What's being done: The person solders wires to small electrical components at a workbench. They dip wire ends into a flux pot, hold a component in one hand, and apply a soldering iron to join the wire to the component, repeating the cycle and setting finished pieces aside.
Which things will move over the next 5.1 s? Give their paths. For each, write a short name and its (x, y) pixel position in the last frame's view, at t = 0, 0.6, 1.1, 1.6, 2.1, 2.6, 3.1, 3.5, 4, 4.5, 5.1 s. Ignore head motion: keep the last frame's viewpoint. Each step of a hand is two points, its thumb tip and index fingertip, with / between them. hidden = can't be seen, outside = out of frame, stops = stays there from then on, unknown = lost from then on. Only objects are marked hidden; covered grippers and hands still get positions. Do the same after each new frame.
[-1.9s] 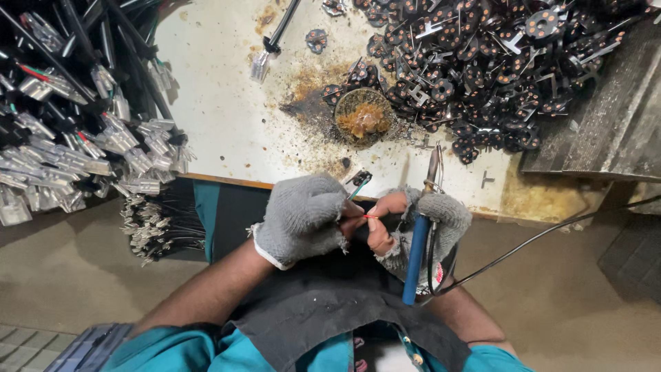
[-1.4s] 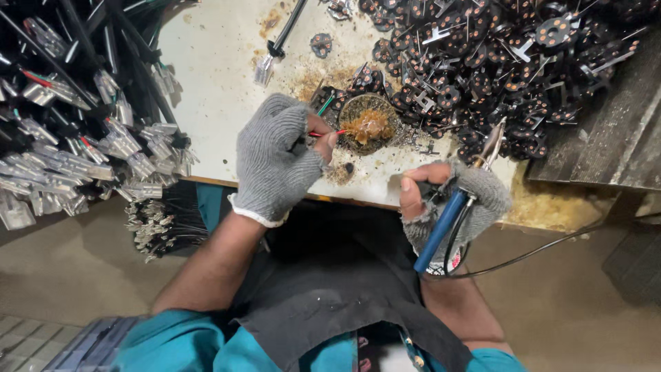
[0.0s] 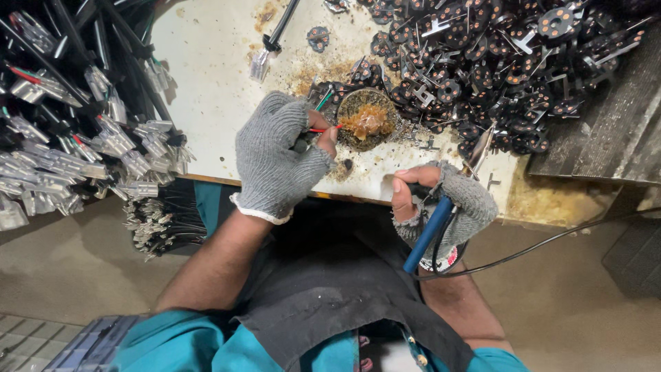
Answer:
blue-handled soldering iron: (447, 205) (435, 210) (402, 220) (404, 198) (405, 198) (404, 239) (404, 245) (405, 240) (402, 244) (402, 242) (416, 233)
cable with colored wires and attached black disc: (316, 116) (322, 194) (358, 216) (354, 176) (355, 175) (358, 173) stops
left hand: (330, 133)/(318, 133) (327, 207)/(312, 201) (348, 240)/(348, 223) (349, 192)/(344, 177) (354, 182)/(347, 175) (356, 184)/(347, 176) (359, 185)/(351, 177) stops
right hand: (397, 178)/(404, 178) (385, 192)/(395, 177) (364, 200)/(364, 187) (365, 188)/(374, 169) (363, 186)/(370, 169) (379, 237)/(388, 212) (385, 227)/(383, 218) (385, 227)/(383, 214) (384, 233)/(383, 226) (383, 230)/(380, 217) (391, 224)/(404, 217)

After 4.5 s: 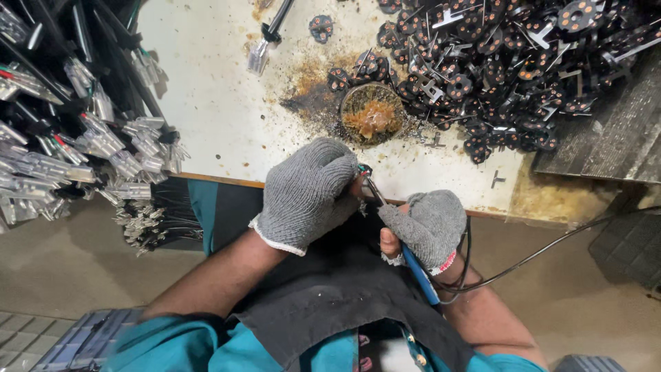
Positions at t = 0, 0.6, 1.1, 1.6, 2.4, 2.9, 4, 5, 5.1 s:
blue-handled soldering iron: (401, 240) (415, 231) (435, 223) (415, 240) (497, 208) (490, 144) (422, 189) (436, 194) (447, 198)
cable with colored wires and attached black disc: (358, 172) (360, 172) (362, 170) (361, 172) (363, 171) (365, 171) (360, 174) (371, 172) (372, 172)
black disc with copper contacts: hidden hidden hidden hidden hidden (445, 138) (391, 170) (397, 160) (401, 164)
right hand: (381, 227)/(378, 215) (390, 221)/(403, 214) (403, 232)/(404, 207) (393, 221)/(395, 205) (462, 181)/(491, 170) (449, 125)/(473, 122) (393, 167)/(406, 158) (394, 175)/(403, 165) (392, 183)/(405, 167)

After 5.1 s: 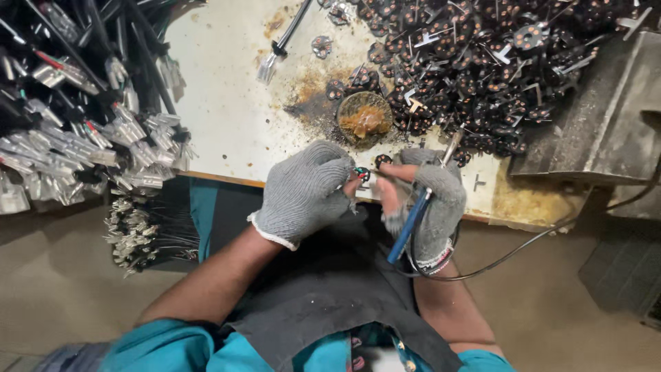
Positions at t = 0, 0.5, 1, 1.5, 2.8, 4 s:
blue-handled soldering iron: (427, 194) (428, 208) (438, 204) (414, 231) (417, 242) (414, 193)
cable with colored wires and attached black disc: (357, 175) (347, 190) hidden hidden hidden hidden
black disc with copper contacts: (383, 162) (385, 162) (389, 168) (368, 172) stops
left hand: (353, 185)/(346, 179) (319, 214)/(314, 189) (424, 98)/(398, 19) (315, 280)/(394, 273) (358, 355)/(412, 301) (120, 38)/(110, 34)
right hand: (376, 182)/(387, 165) (370, 197)/(381, 172) (385, 201)/(401, 176) (366, 244)/(367, 213) (360, 255)/(351, 237) (352, 197)/(377, 166)

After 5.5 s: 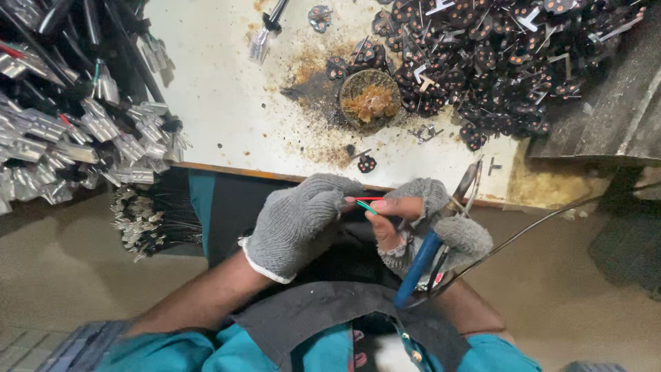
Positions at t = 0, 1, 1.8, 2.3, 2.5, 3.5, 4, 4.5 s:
blue-handled soldering iron: (436, 236) (435, 209) (434, 204) (426, 200) (447, 200) (417, 187) (407, 196) (419, 220)
black cable with red and green wires: (353, 203) (344, 201) (345, 203) (347, 204) (322, 180) (320, 118) (338, 171) (347, 171)
left hand: (342, 216)/(346, 203) (350, 210)/(351, 201) (349, 212)/(350, 200) (345, 213)/(351, 200) (342, 168)/(326, 165) (347, 123)/(330, 119) (344, 174)/(342, 163) (353, 179)/(348, 171)
right hand: (378, 210)/(383, 205) (375, 202)/(380, 194) (373, 200)/(378, 197) (372, 204)/(395, 187) (389, 181)/(438, 174) (375, 170)/(383, 154) (362, 189)/(381, 162) (396, 223)/(405, 192)

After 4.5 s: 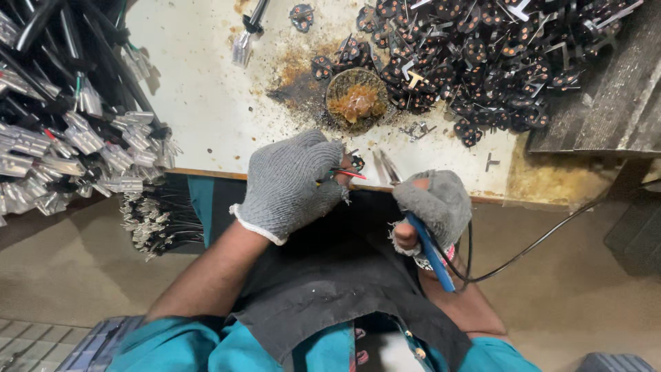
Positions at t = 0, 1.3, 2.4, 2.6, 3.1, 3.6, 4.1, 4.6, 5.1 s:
blue-handled soldering iron: (414, 220) (410, 226) (403, 230) (414, 215) (434, 175) (426, 184) (422, 190) (426, 191) (440, 220)
black disc with copper contacts: (355, 162) (361, 163) (360, 164) (359, 163) (359, 163) (358, 162) (362, 170) (359, 193) (360, 175)
black cable with red and green wires: (340, 172) (345, 169) (345, 170) (344, 170) (344, 168) (343, 170) (352, 177) (352, 185) (350, 209)
left hand: (346, 180)/(341, 171) (351, 175)/(340, 162) (353, 178)/(341, 164) (353, 176)/(341, 164) (352, 176)/(340, 163) (352, 179)/(340, 162) (355, 185)/(349, 172) (347, 194)/(343, 174) (354, 222)/(363, 208)
right hand: (390, 223)/(400, 192) (387, 211)/(387, 197) (387, 199)/(399, 213) (384, 204)/(400, 191) (388, 172)/(397, 154) (374, 181)/(397, 155) (369, 177)/(376, 178) (368, 180)/(376, 176) (376, 213)/(385, 207)

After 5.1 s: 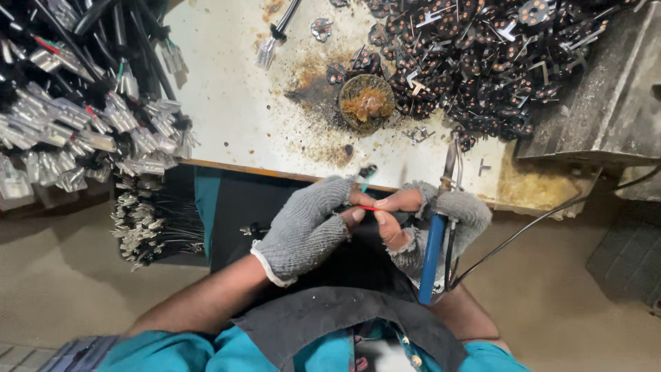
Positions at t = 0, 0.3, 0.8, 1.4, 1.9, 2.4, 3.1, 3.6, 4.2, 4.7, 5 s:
blue-handled soldering iron: (440, 217) (435, 213) (434, 218) (442, 187) (435, 185) (425, 200) (403, 198) (392, 183) (391, 183) (400, 220) (394, 225)
black disc with copper contacts: (368, 172) (349, 152) (332, 116) (310, 71) (307, 71) (365, 165) (376, 186) (351, 162) stops
black cable with red and green wires: (356, 205) (349, 198) (336, 189) (316, 112) (315, 113) (339, 189) (346, 196) (338, 171) (342, 167) (344, 164) (346, 162)
left hand: (362, 215)/(369, 204) (366, 215)/(360, 202) (351, 187)/(341, 179) (338, 121)/(326, 115) (337, 116)/(325, 110) (350, 206)/(346, 207) (346, 224)/(344, 213) (344, 177)/(335, 165) (347, 167)/(340, 161) (350, 165)/(342, 159) (350, 171)/(345, 159)
right hand: (380, 210)/(388, 206) (379, 208)/(385, 203) (371, 196)/(384, 193) (393, 159)/(401, 161) (391, 159)/(397, 158) (367, 186)/(382, 163) (367, 190)/(372, 179) (353, 175)/(362, 161) (351, 177)/(364, 160) (373, 217)/(380, 194) (375, 211)/(375, 199)

